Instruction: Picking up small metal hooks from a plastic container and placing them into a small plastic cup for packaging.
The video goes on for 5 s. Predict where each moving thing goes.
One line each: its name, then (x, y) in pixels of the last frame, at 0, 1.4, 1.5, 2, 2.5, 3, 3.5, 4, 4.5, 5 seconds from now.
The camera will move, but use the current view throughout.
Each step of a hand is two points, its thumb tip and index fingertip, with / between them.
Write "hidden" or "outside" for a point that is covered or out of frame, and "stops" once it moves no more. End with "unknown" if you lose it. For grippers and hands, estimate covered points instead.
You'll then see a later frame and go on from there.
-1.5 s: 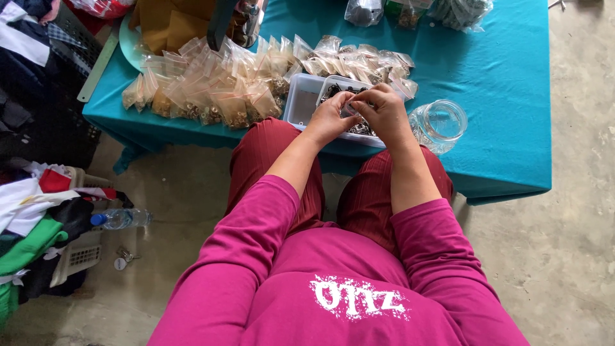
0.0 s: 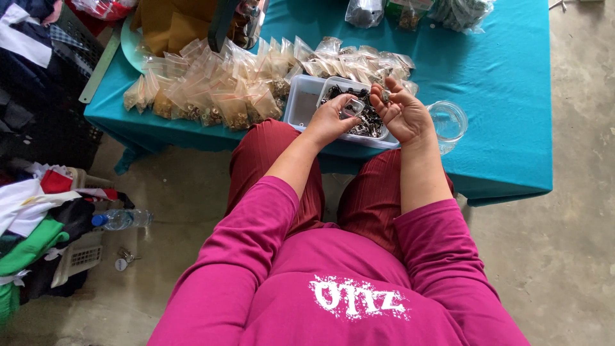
small clear plastic bag: (353, 108) (352, 110) (353, 109) (351, 111) (352, 110) (357, 102) (357, 107) (353, 113) (350, 104) (333, 90)
pinch of small metal hooks: (385, 95) (362, 92) (367, 93) (357, 100) (360, 96) hidden hidden hidden hidden hidden
left hand: (359, 120)/(358, 98) (359, 122)/(358, 99) (359, 123)/(358, 99) (359, 122)/(357, 97) (363, 125)/(358, 94) (360, 125)/(354, 89) (355, 128)/(366, 102) (364, 131)/(363, 113) (361, 120)/(358, 110) (347, 100)/(341, 95)
right hand: (389, 98)/(387, 79) (363, 98)/(359, 84) (375, 96)/(363, 82) (359, 104)/(349, 81) (362, 103)/(362, 105) (370, 92)/(371, 98) (375, 110)/(367, 90) (361, 115)/(360, 112) (377, 102)/(377, 93) (378, 112)/(378, 109)

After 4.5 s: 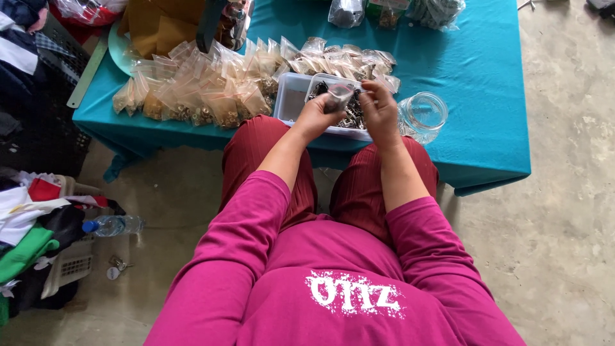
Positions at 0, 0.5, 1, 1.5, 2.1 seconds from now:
small clear plastic bag: (337, 98) (321, 85) (323, 87) stops
left hand: (348, 113)/(346, 103) (335, 94)/(328, 90) (337, 94)/(332, 91) stops
right hand: (363, 93)/(363, 85) (365, 105)/(364, 102) (359, 119)/(361, 116) (358, 116)/(360, 111) (373, 87)/(375, 85)

